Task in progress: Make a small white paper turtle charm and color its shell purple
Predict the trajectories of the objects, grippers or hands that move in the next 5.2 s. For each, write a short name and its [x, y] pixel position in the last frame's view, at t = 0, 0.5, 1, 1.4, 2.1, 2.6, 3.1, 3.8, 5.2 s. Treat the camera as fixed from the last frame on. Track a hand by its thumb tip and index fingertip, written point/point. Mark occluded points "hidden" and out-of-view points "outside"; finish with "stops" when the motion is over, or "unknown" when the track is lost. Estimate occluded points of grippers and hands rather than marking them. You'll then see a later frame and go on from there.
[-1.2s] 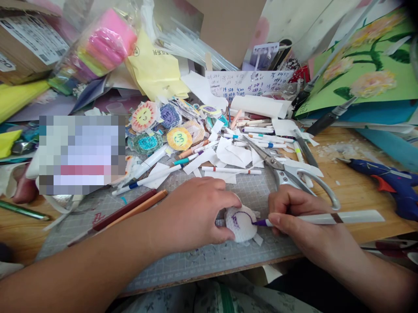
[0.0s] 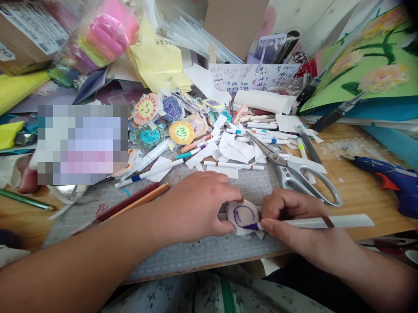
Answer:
white marker with purple tip and brown band: [311, 223] [307, 218] [306, 218] [305, 218] [306, 215] [305, 215] [303, 212] [304, 209] [307, 208]
right hand: [260, 218]/[276, 226] [257, 207]/[266, 213] [255, 209]/[268, 218] [256, 212]/[269, 221] [256, 215]/[271, 222] [256, 216]/[272, 221] [256, 209]/[273, 217] [257, 203]/[271, 214] [259, 202]/[271, 212]

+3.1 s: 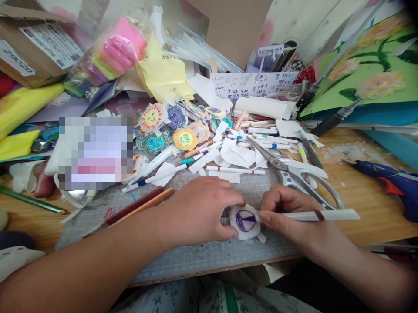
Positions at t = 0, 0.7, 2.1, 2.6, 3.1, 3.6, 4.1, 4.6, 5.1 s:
white marker with purple tip and brown band: [303, 217] [304, 213] [307, 213] [310, 211] [308, 210] [311, 211] [314, 212] [316, 219] [315, 218]
right hand: [258, 213]/[274, 221] [259, 208]/[273, 218] [260, 206]/[272, 216] [263, 205]/[275, 214] [263, 202]/[275, 212] [267, 204]/[279, 215] [269, 205]/[282, 217] [269, 215]/[282, 226] [267, 214]/[283, 226]

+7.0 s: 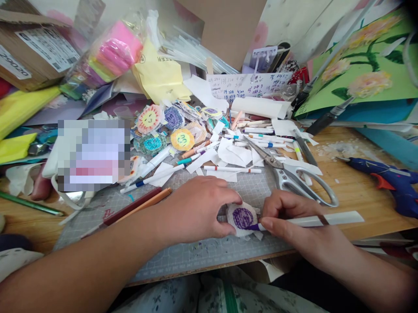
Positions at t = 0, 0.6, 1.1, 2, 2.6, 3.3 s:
white marker with purple tip and brown band: [307, 222] [311, 213] [312, 214] [312, 212] [306, 215] [301, 216]
right hand: [263, 217]/[277, 227] [264, 207]/[279, 219] [265, 207]/[280, 220] [265, 204]/[280, 218] [260, 207]/[274, 219] [256, 210]/[270, 220]

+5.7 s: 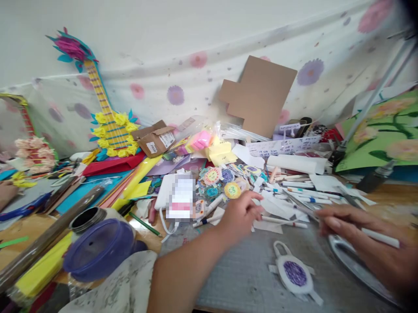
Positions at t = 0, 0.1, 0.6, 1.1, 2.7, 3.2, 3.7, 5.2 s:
white marker with purple tip and brown band: [356, 229] [344, 205] [284, 220] hidden [272, 217] stops
white marker with brown tip and purple band: [282, 222] [282, 222] [280, 220] [278, 218] [367, 225] outside [382, 270] hidden
left hand: [261, 209]/[263, 201] [253, 201]/[256, 204] [262, 207]/[253, 221] [257, 216]/[256, 216] unknown
right hand: [320, 219]/[318, 216] [333, 210]/[323, 198] [307, 219]/[303, 223] [295, 221]/[295, 225] [330, 220]/[322, 223] [352, 252]/[349, 258] [340, 267]/[338, 281] unknown

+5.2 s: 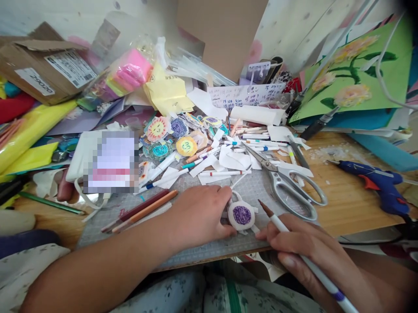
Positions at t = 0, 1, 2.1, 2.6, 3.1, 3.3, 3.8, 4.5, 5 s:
white paper turtle charm: [241, 215] [229, 216] stops
white marker with brown tip and purple band: hidden [282, 211] [279, 202] [274, 199] [278, 198] [278, 198] [277, 199] [287, 212] [284, 211]
left hand: [234, 232]/[228, 206] [219, 228]/[218, 212] [222, 233]/[226, 207] [221, 233]/[226, 207] [220, 232]/[226, 206] [220, 232]/[226, 207] [220, 232]/[226, 207] [224, 233]/[224, 207] [224, 233]/[223, 207]

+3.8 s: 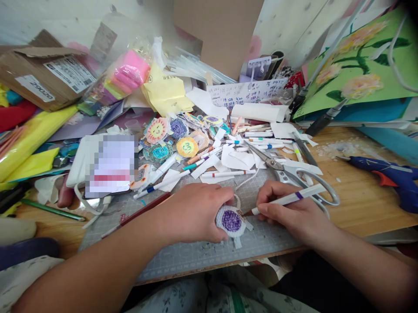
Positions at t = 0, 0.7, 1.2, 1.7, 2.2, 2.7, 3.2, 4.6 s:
white marker with brown tip and purple band: [285, 200] [297, 214] [294, 213] [299, 217] [292, 207] [290, 205] [299, 213] [298, 215]
left hand: [224, 237]/[230, 209] [229, 238]/[228, 209] [229, 237]/[228, 210] [230, 238]/[226, 211] [230, 236]/[226, 211] [230, 238]/[227, 211] [232, 236]/[225, 211] [236, 235]/[224, 211]
right hand: [258, 204]/[262, 209] [262, 213]/[267, 223] [262, 213]/[265, 223] [264, 213]/[268, 224] [262, 207]/[265, 216] [260, 204]/[265, 213] [262, 209]/[266, 219] [265, 211]/[267, 222]

